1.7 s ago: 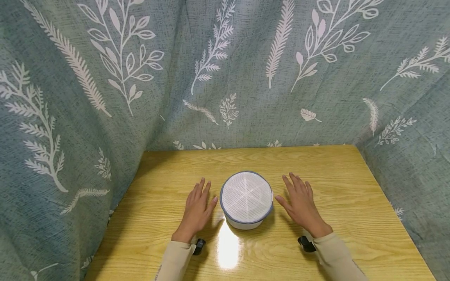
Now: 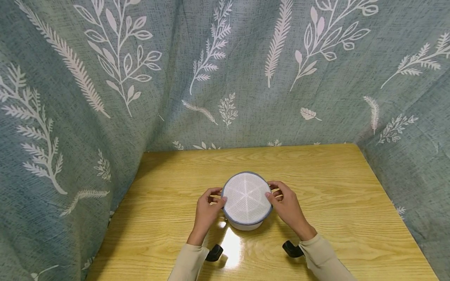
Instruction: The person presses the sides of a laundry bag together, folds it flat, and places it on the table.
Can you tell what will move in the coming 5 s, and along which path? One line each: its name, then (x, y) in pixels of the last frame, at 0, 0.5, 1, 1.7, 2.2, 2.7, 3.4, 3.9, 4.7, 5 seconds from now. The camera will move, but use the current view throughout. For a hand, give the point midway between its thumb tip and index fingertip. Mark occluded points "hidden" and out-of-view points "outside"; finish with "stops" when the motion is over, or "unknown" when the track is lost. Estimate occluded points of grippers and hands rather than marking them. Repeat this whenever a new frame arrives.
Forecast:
left hand: (219, 193) (219, 195) (219, 198) (219, 200) (219, 201) (223, 199) (239, 214) (239, 215) unknown
right hand: (260, 188) (258, 190) (257, 193) (256, 196) (256, 197) (257, 197) (243, 213) stops

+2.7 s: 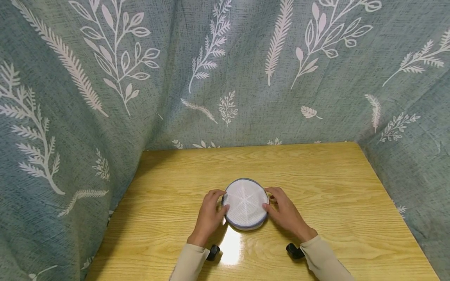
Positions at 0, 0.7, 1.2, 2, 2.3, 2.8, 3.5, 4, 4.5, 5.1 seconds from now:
left hand: (222, 199) (239, 214) (238, 214) unknown
right hand: (257, 196) (243, 213) stops

